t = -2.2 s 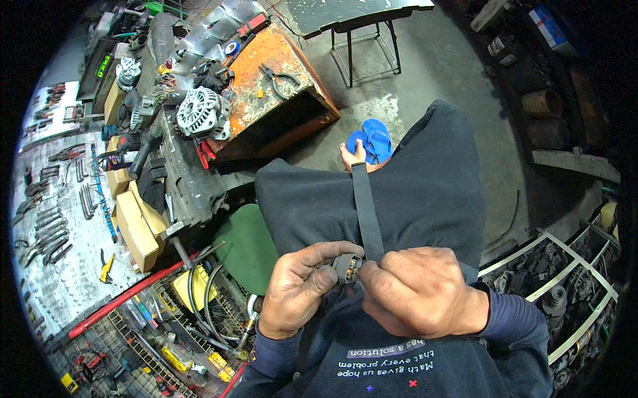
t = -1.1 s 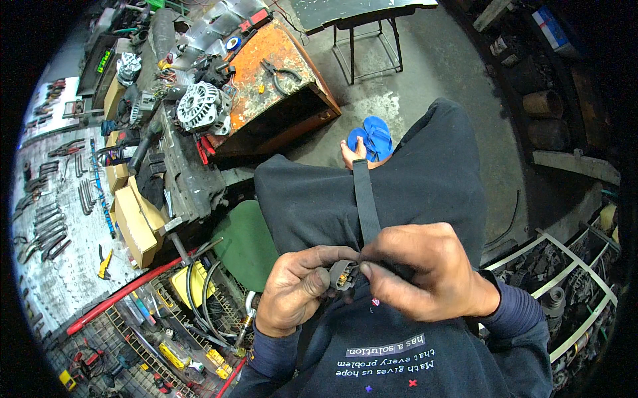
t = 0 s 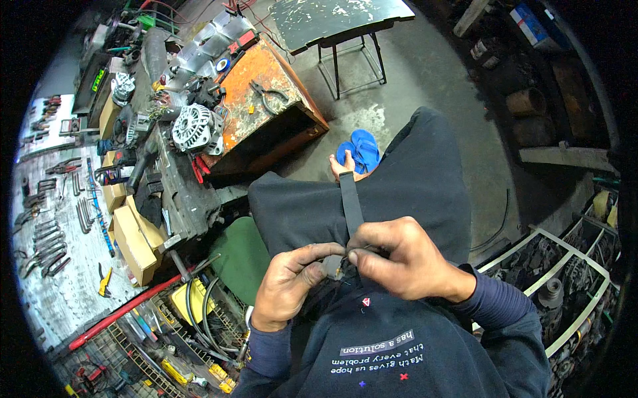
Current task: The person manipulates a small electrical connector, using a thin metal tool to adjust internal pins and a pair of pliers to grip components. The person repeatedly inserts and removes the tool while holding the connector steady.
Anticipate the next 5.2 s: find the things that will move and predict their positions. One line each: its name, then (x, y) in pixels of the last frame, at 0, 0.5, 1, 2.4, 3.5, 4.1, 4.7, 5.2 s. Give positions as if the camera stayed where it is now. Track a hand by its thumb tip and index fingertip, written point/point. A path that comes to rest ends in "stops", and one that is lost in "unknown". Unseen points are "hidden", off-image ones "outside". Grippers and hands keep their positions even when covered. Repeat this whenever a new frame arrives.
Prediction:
small gray electrical connector: (337, 267) (328, 257) (331, 270) (323, 268) (323, 272) (325, 271) (320, 272) (326, 272)
thin metal pick: (346, 257) (354, 252) (349, 283) (358, 256) (334, 275) (335, 272) (342, 264) (339, 267)
left hand: (326, 266)/(340, 250) (314, 256)/(334, 242) (313, 273)/(339, 253) (311, 273)/(324, 247) (311, 280)/(324, 249) (312, 278)/(328, 249) (305, 279)/(322, 252) (312, 280)/(329, 251)
right hand: (354, 260)/(356, 259) (361, 256)/(361, 252) (354, 298)/(348, 274) (365, 271)/(364, 256) (345, 289)/(338, 272) (345, 291)/(353, 274) (356, 280)/(355, 262) (347, 283)/(353, 271)

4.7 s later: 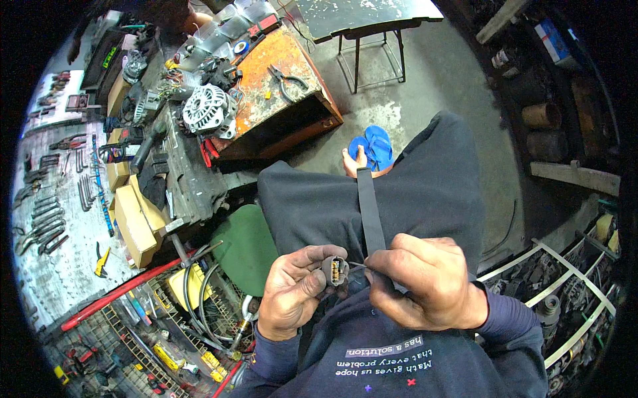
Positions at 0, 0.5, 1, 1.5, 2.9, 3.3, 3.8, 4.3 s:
small gray electrical connector: (335, 271) (342, 272) (321, 258) (264, 206) (339, 267) (341, 264) stops
thin metal pick: (363, 266) (358, 268) (378, 254) (397, 240) (358, 272) (360, 267) (359, 264) (366, 264)
left hand: (320, 278)/(338, 249) (327, 279)/(346, 249) (324, 267)/(324, 241) (277, 216)/(273, 194) (341, 280)/(323, 258) (345, 278)/(326, 254) stops
right hand: (375, 283)/(378, 265) (365, 285)/(374, 273) (389, 262)/(400, 256) (404, 245)/(403, 232) (367, 284)/(360, 269) (370, 279)/(367, 263) (369, 276)/(364, 263) (368, 271)/(366, 259)

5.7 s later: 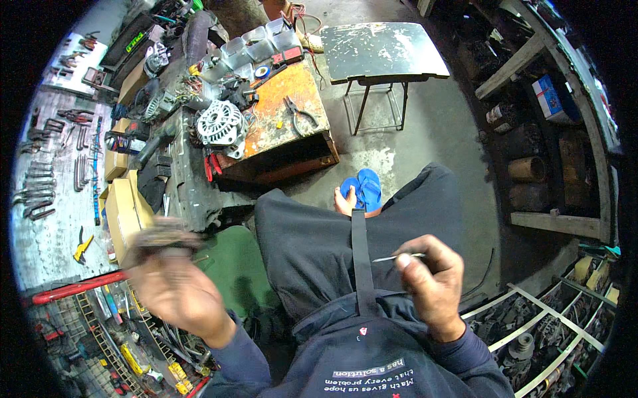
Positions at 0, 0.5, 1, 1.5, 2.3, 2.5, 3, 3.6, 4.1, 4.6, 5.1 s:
small gray electrical connector: (184, 247) (248, 232) (344, 209) (350, 279) (357, 267) (326, 255) (323, 252) (339, 287) (339, 285) (336, 265) (316, 253)
thin metal pick: (395, 257) (539, 184) (493, 264) (385, 282) (371, 263) (396, 252) (390, 260) (366, 292) (365, 289) (374, 279) (384, 268)
left hand: (279, 250)/(272, 229) (311, 201)/(309, 184) (354, 229)/(337, 186) (356, 295)/(343, 264) (356, 278)/(350, 254) (324, 265)/(321, 238) (329, 267)/(325, 242) (337, 298)/(340, 269) (339, 297)/(344, 267) (312, 279)/(331, 254) (326, 264)/(318, 236)
right hand: (395, 260)/(394, 259) (559, 212)/(543, 192) (527, 276)/(522, 261) (382, 286)/(391, 273) (383, 252)/(375, 257) (409, 241)/(399, 245) (395, 263)/(400, 253) (361, 305)/(366, 284) (361, 304)/(361, 280) (376, 288)/(380, 278) (389, 272)/(393, 262)

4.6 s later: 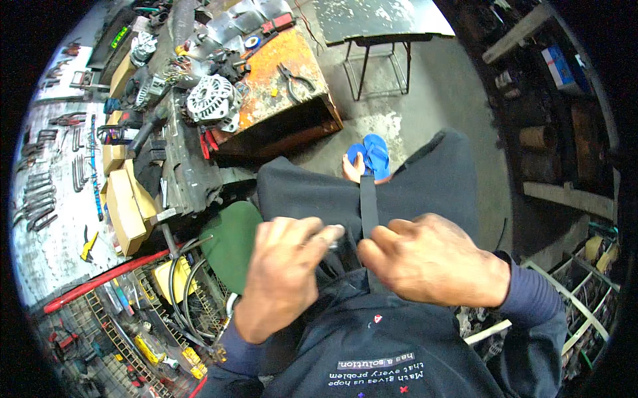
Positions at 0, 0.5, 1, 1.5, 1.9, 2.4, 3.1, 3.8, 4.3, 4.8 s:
small gray electrical connector: (336, 242) (313, 229) (345, 262) (347, 253) (347, 243) (348, 236) (347, 238) (294, 198) (342, 269) (347, 265)
thin metal pick: (378, 259) (388, 246) (378, 262) (375, 246) (373, 235) (378, 235) (373, 244) (372, 260) (371, 273) (363, 268)
left hand: (311, 258)/(330, 230) (324, 241)/(314, 210) (351, 270)/(345, 243) (351, 261)/(344, 236) (345, 249)/(342, 228) (350, 247)/(344, 221) (346, 247)/(345, 223) (296, 204)/(284, 179) (343, 282)/(346, 253) (354, 279)/(351, 249)
right hand: (382, 266)/(386, 255) (394, 250)/(399, 239) (376, 269)/(383, 255) (378, 245)/(378, 243) (375, 235)/(371, 236) (381, 233)/(379, 233) (370, 244)/(373, 238) (425, 216)/(429, 213) (369, 280)/(372, 264) (369, 276)/(366, 258)

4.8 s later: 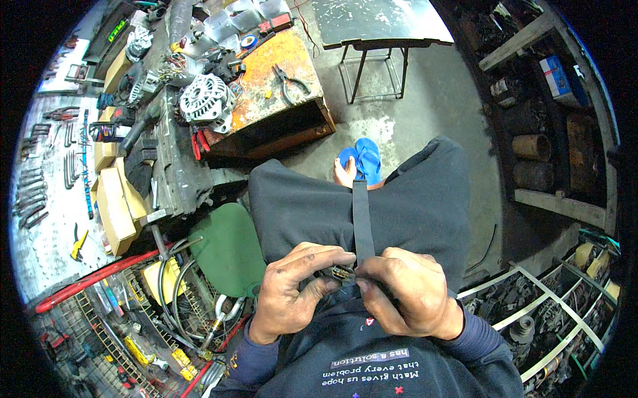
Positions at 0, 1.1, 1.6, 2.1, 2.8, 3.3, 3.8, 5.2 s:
small gray electrical connector: (340, 273) (334, 272) (332, 273) (327, 276) (329, 279) (333, 281) (348, 272) (339, 297)
thin metal pick: (357, 277) (349, 279) hidden hidden (353, 292) (353, 293) (375, 271) (361, 305)
left hand: (347, 287)/(344, 257) (337, 288)/(341, 259) (337, 286)/(341, 257) (334, 292)/(340, 261) (331, 292)/(337, 263) (332, 295)/(340, 263) (340, 285)/(356, 253) (343, 310)/(342, 281)
right hand: (362, 285)/(360, 268) (360, 285)/(354, 272) (358, 285)/(354, 270) (356, 291)/(352, 275) (364, 300)/(361, 279) (362, 306)/(359, 283) (372, 290)/(385, 275) (362, 321)/(370, 297)

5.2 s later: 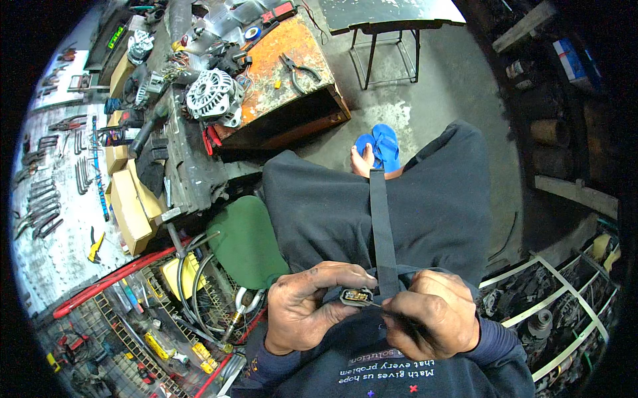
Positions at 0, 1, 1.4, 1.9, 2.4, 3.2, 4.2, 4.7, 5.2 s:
small gray electrical connector: (356, 297) (352, 281) (351, 302) (358, 306) (361, 307) (362, 308) (362, 307) stops
left hand: (361, 310)/(360, 280) (342, 287)/(360, 262) (360, 315)/(354, 286) (364, 319)/(362, 287) (368, 321)/(366, 290) (370, 323)/(368, 291) (369, 320)/(368, 289) (371, 318)/(368, 288) (364, 317)/(365, 286)
right hand: (380, 321)/(387, 300) (403, 306)/(408, 293) (384, 324)/(391, 306) (386, 325)/(394, 304) (388, 333)/(395, 310) (388, 335)/(397, 313) (386, 335)/(394, 313) (385, 330)/(393, 310) (382, 324)/(386, 303)

